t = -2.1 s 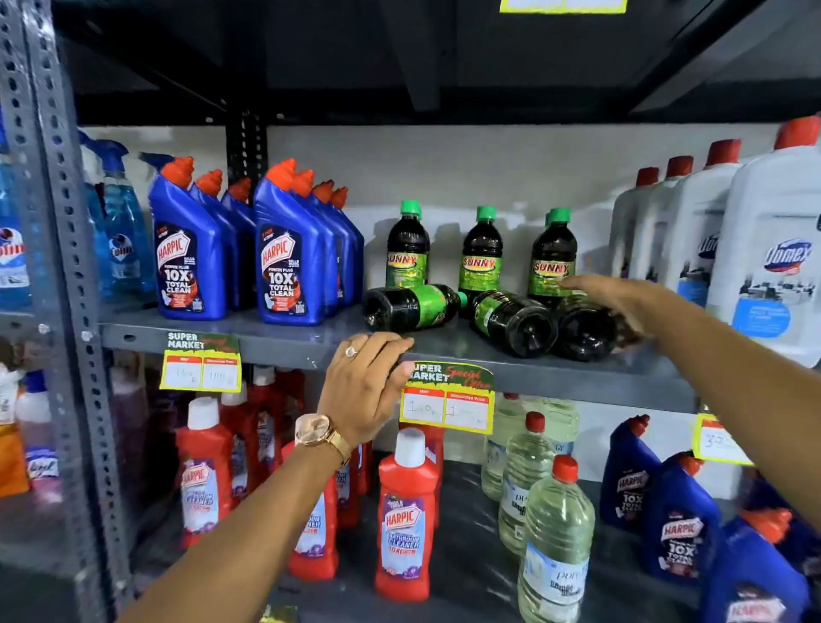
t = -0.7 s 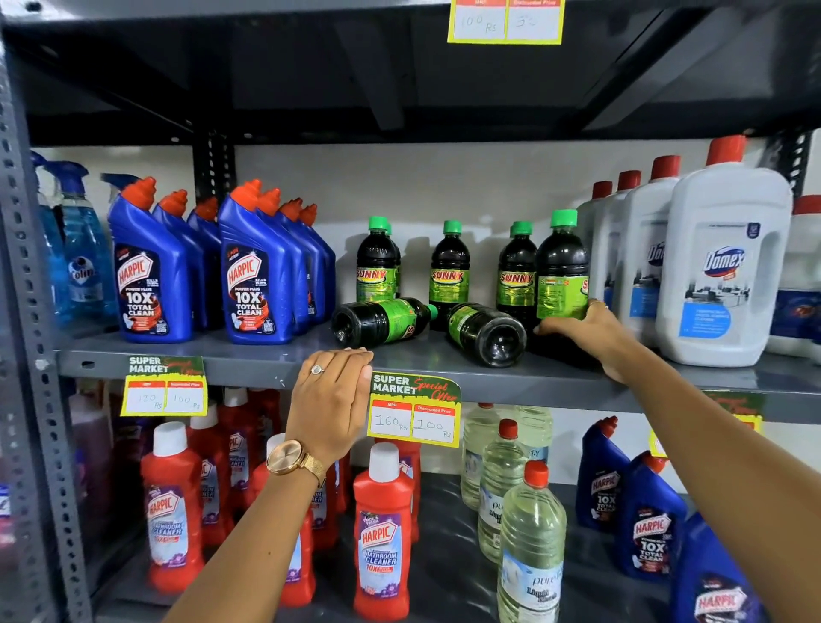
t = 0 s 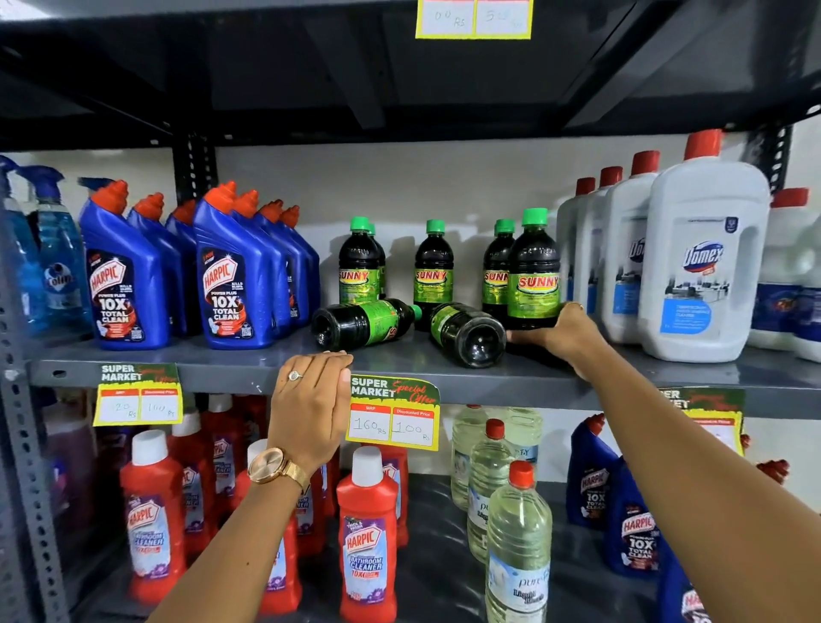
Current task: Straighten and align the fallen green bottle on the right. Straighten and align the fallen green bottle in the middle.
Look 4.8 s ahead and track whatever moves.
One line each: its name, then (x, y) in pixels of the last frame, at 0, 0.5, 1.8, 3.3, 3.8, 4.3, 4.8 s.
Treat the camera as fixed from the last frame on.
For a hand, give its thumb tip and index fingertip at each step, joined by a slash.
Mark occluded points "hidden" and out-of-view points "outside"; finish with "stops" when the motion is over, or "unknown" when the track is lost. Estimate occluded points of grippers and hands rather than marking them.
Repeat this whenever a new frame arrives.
dark Sunny bottle with green cap and label: (463, 333) (463, 333) (454, 284) (450, 285) (444, 284) stops
left hand: (340, 368)/(343, 361) (339, 370)/(345, 363) (307, 369)/(318, 359) (306, 370)/(316, 363) (308, 370)/(317, 362) (273, 345)/(268, 370) (269, 354)/(278, 359)
right hand: (502, 334)/(531, 319) (503, 332)/(526, 319) (409, 310)/(466, 296) (421, 326)/(455, 315) (408, 322)/(457, 316) (329, 278)/(373, 325) (330, 292)/(371, 330)

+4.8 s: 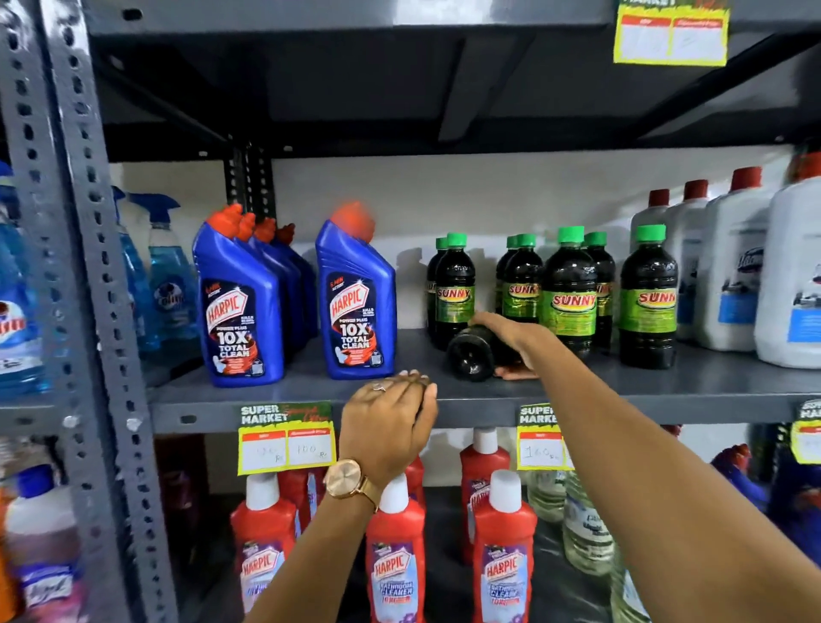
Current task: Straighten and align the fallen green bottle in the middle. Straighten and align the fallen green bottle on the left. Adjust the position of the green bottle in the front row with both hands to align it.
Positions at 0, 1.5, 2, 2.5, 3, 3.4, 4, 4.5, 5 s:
dark Sunny bottle with green cap and label: (568, 299) (568, 299) (568, 299) (568, 299) (568, 299) (567, 300) (551, 299) stops
dark Sunny bottle with green cap and label: (485, 349) (471, 304) (471, 303) (471, 302) (471, 303) (474, 305) (471, 304) stops
left hand: (429, 385)/(424, 388) (429, 388)/(428, 388) (430, 390)/(427, 389) (428, 390)/(429, 392) (433, 382)/(427, 390) (494, 371)/(435, 329) (496, 367)/(450, 335) (490, 364)/(441, 344) (488, 365)/(442, 348)
right hand: (461, 314)/(485, 349) (450, 344)/(464, 320) (444, 349)/(481, 306) (443, 349)/(475, 317) (479, 350)/(507, 329) (545, 354)/(600, 323) (533, 353)/(554, 335) stops

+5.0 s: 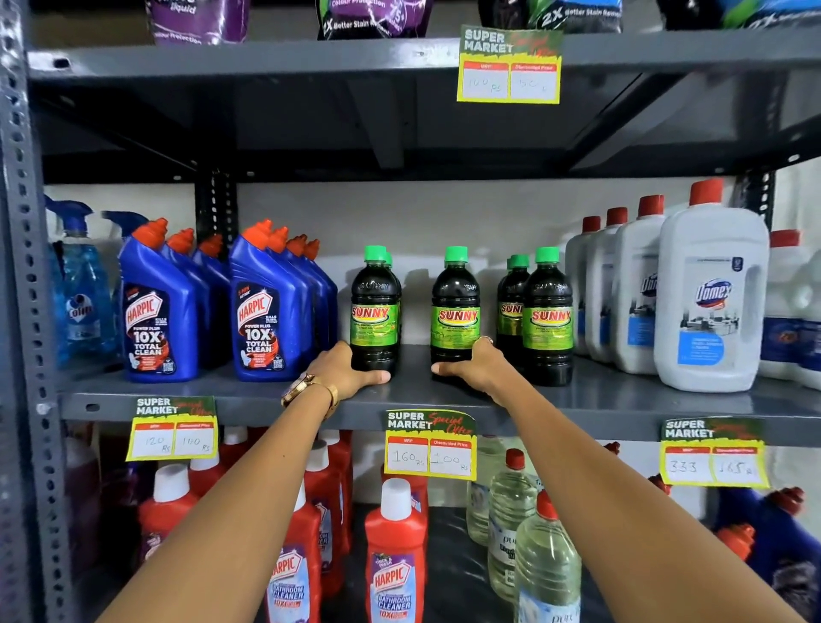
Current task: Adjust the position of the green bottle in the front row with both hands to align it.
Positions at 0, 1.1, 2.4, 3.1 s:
right hand: (430, 367)/(464, 350) (434, 366)/(466, 348) (516, 358)/(534, 348) (510, 353)/(542, 350)

